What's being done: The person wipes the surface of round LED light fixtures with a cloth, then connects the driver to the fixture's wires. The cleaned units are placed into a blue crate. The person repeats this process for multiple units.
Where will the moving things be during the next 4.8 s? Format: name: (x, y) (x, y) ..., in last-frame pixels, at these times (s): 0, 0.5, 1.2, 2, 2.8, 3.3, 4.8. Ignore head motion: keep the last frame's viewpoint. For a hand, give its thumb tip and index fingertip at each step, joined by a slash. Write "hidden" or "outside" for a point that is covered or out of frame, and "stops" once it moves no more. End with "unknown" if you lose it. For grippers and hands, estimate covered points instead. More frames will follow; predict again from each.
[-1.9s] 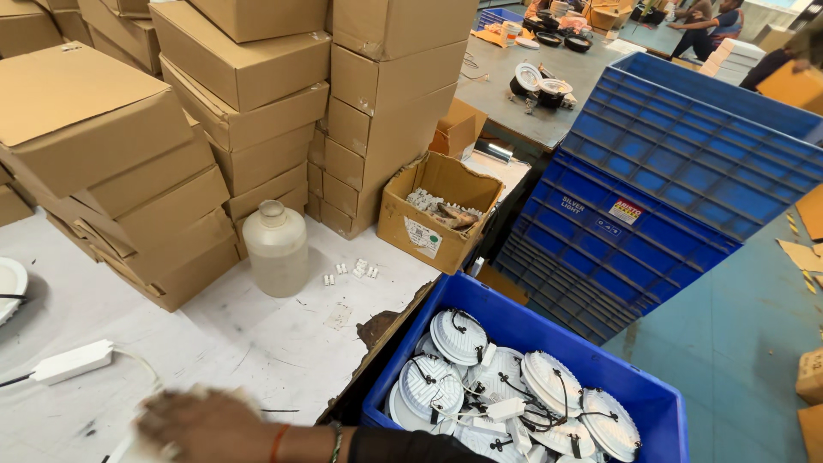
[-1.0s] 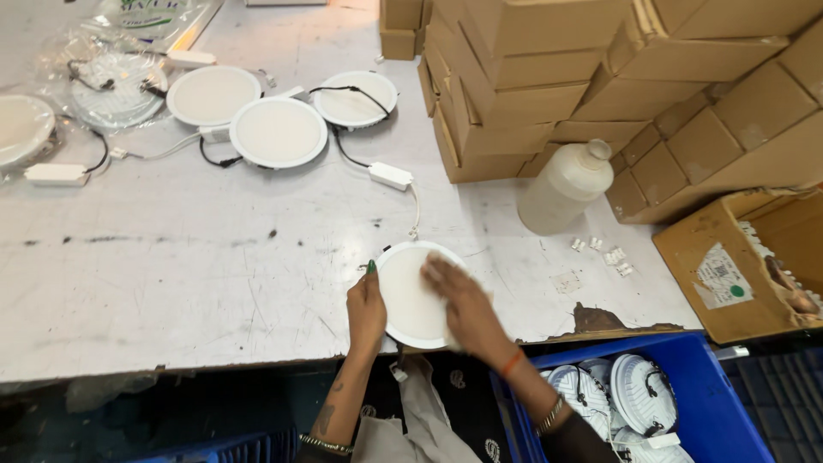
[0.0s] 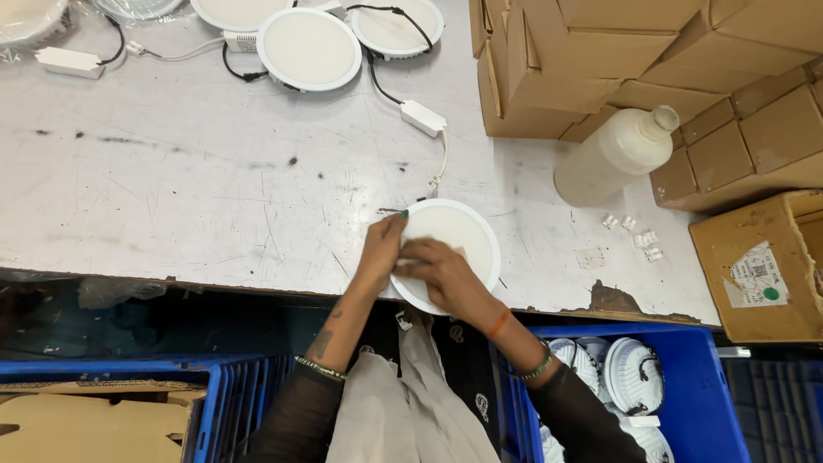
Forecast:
round white LED light: (445, 255) (438, 257) (433, 271) (433, 271) (424, 273) stops
beige wiping cloth: (433, 253) (434, 300) (415, 280) (487, 292) (485, 290) (415, 358) (451, 243)
left hand: (405, 210)/(420, 216) (397, 212)/(414, 218) (390, 214)/(414, 230) (390, 226)/(403, 239) (380, 227)/(383, 261) (376, 226)/(377, 263) (380, 226)/(383, 258)
right hand: (432, 283)/(395, 276) (448, 326)/(415, 308) (426, 311)/(390, 301) (494, 314)/(475, 280) (477, 315)/(468, 281) (403, 400)/(388, 365) (461, 264)/(457, 233)

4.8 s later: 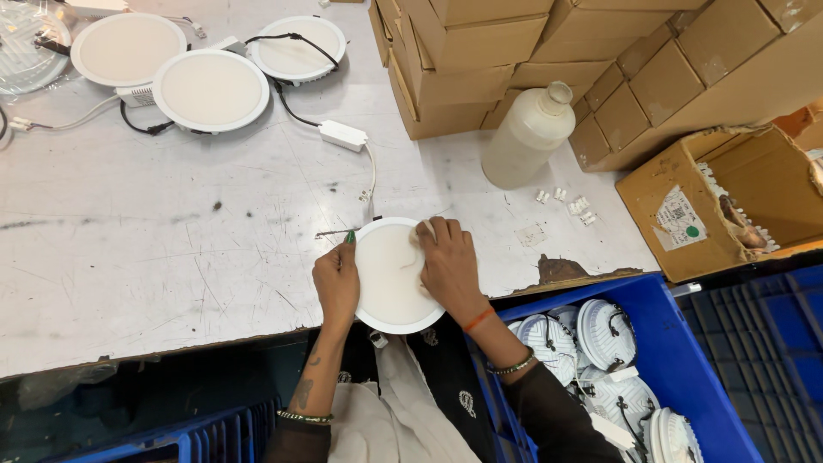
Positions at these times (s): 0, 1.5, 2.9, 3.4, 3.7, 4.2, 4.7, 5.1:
round white LED light: (396, 275) (430, 318) (269, 161) (157, 226) (146, 210) (127, 221) stops
beige wiping cloth: (422, 240) (517, 208) (467, 242) stops
white LED driver with wires: hidden hidden (417, 351) (379, 261) (375, 270) (313, 266) (319, 270) (325, 271)
left hand: (348, 240)/(358, 270) (394, 269)/(403, 265) (187, 197)/(212, 180) (64, 269)/(78, 251) (124, 233)/(60, 236) (371, 274)/(395, 262) (381, 288)/(400, 273) (404, 311)/(413, 305)
right hand: (435, 258)/(425, 229) (529, 208)/(528, 183) (417, 357)/(413, 325) (405, 272)/(384, 242) (433, 285)/(434, 278) (432, 351)/(432, 335) (392, 327)/(392, 323) (415, 327)/(417, 324)

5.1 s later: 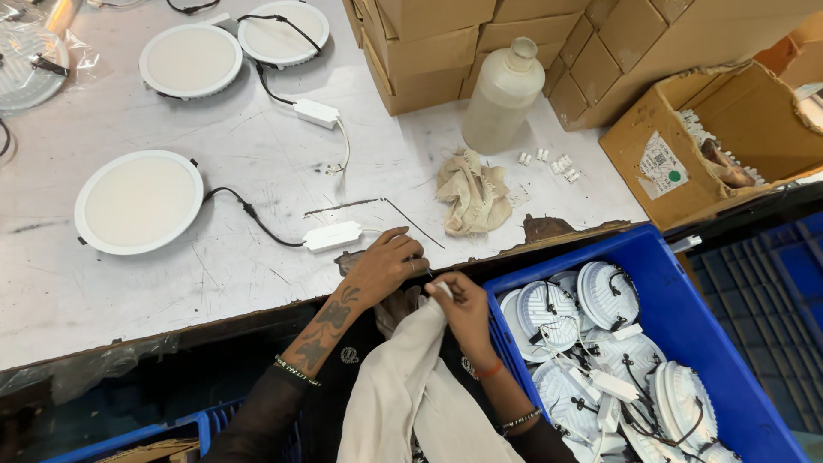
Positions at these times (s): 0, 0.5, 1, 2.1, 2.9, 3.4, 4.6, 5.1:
white LED driver with wires: (333, 237) (310, 240) (310, 237) (301, 232) stops
small white wire connector: hidden hidden (550, 197) (401, 243) (402, 239) (396, 233) stops
left hand: (415, 271)/(424, 264) (402, 247)/(402, 240) (397, 236)/(399, 230) (379, 233)/(379, 231) (381, 236)/(381, 233) (377, 229)/(376, 230) (371, 228)/(373, 224) (374, 233)/(380, 228)
right hand: (427, 285)/(429, 283) (551, 193)/(550, 189) (522, 194)/(534, 176) (396, 245)/(390, 235) (394, 246)/(392, 230) (382, 237)/(385, 222) (392, 233)/(389, 215) (391, 232)/(385, 221)

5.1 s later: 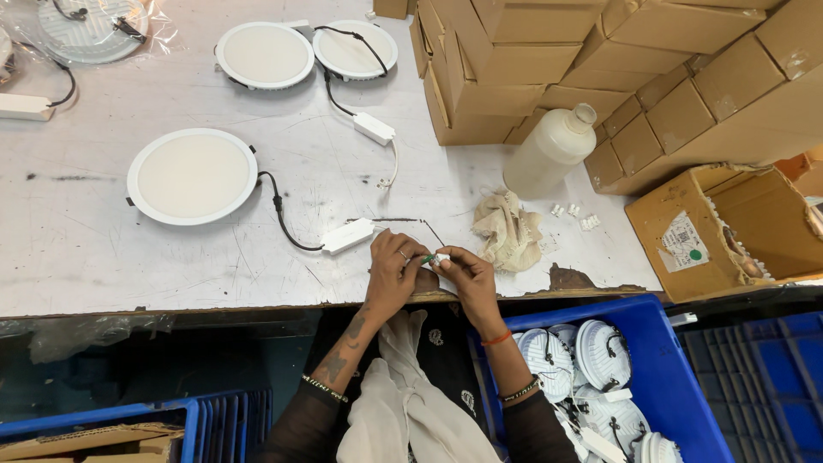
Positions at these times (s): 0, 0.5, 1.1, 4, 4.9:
round white LED light: (192, 176) (192, 176) (207, 176) hidden (200, 104)
round white LED light: hidden hidden hidden (625, 446) (597, 355)
white LED driver with wires: (347, 235) (353, 235) (243, 231) hidden (330, 171)
small white wire connector: (441, 258) (443, 261) (149, 216) hidden hidden
left hand: (422, 253)/(428, 250) (426, 256)/(429, 255) (157, 216)/(139, 215) unknown
right hand: (437, 256)/(432, 244) (431, 260)/(430, 249) (435, 259)/(430, 252) (589, 419)/(623, 430) (662, 381)/(661, 378)

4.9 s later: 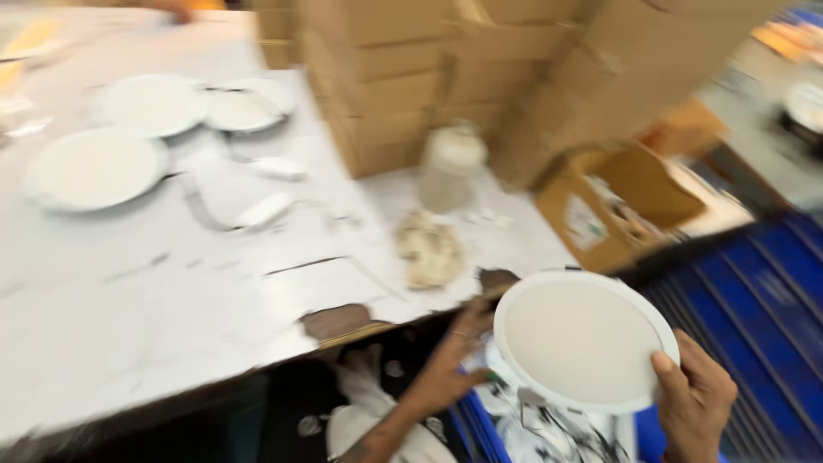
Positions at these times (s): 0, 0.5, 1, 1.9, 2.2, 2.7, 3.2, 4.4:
round white LED light: (585, 341) (411, 213) (129, 238) (98, 280) stops
white LED driver with wires: hidden (403, 325) (386, 311) (314, 291) (310, 294) (289, 301) (276, 299) (261, 295)
small white wire connector: hidden hidden hidden hidden hidden (475, 223) (366, 287) (355, 295)
left hand: (488, 371)/(480, 314) (341, 270)/(352, 244) (91, 266)/(103, 280) (216, 285)/(188, 260) (395, 306)/(391, 280) (370, 294)/(370, 290) (359, 294)/(357, 293) (332, 294)/(338, 286)
right hand: (652, 350)/(650, 347) (410, 323)/(414, 287) (368, 323)/(370, 288) (399, 288)/(385, 272) (490, 257)/(486, 248) (468, 215)/(468, 204) (373, 279)/(360, 269) (355, 297)/(347, 281)

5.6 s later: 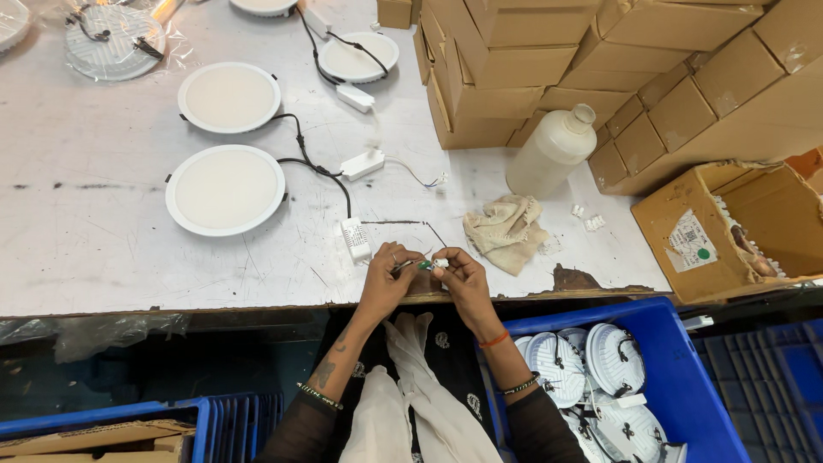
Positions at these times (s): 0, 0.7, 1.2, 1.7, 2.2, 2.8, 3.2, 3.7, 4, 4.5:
round white LED light: (225, 190) (225, 190) (225, 190) (225, 190) (225, 190) (225, 190) (225, 190) (225, 190) (223, 192) (244, 193)
beige wiping cloth: (505, 233) (505, 233) (505, 233) (505, 233) (505, 233) (505, 233) (505, 233) (505, 233) (494, 236) (512, 206)
white LED driver with wires: (355, 239) (351, 239) (354, 238) (355, 238) (355, 238) (358, 238) (360, 239) (360, 238) (377, 224) (377, 224)
small white wire connector: (440, 264) (429, 258) (438, 259) (440, 263) (439, 267) (444, 260) (449, 261) (447, 257) (452, 250) (460, 237)
left hand: (422, 263)/(426, 255) (420, 250)/(419, 245) (420, 254)/(422, 247) (419, 257)/(425, 250) (417, 263)/(425, 258) (432, 257)/(431, 254) (435, 258)/(436, 254) (433, 258)/(435, 254) (296, 207)/(277, 188) (229, 190)/(180, 189)
right hand: (432, 265)/(432, 252) (432, 262)/(426, 245) (443, 258)/(435, 248) (440, 262)/(435, 251) (431, 268)/(430, 257) (442, 259)/(438, 248) (445, 258)/(442, 247) (443, 256)/(441, 243) (493, 226)/(507, 198) (502, 228)/(512, 215)

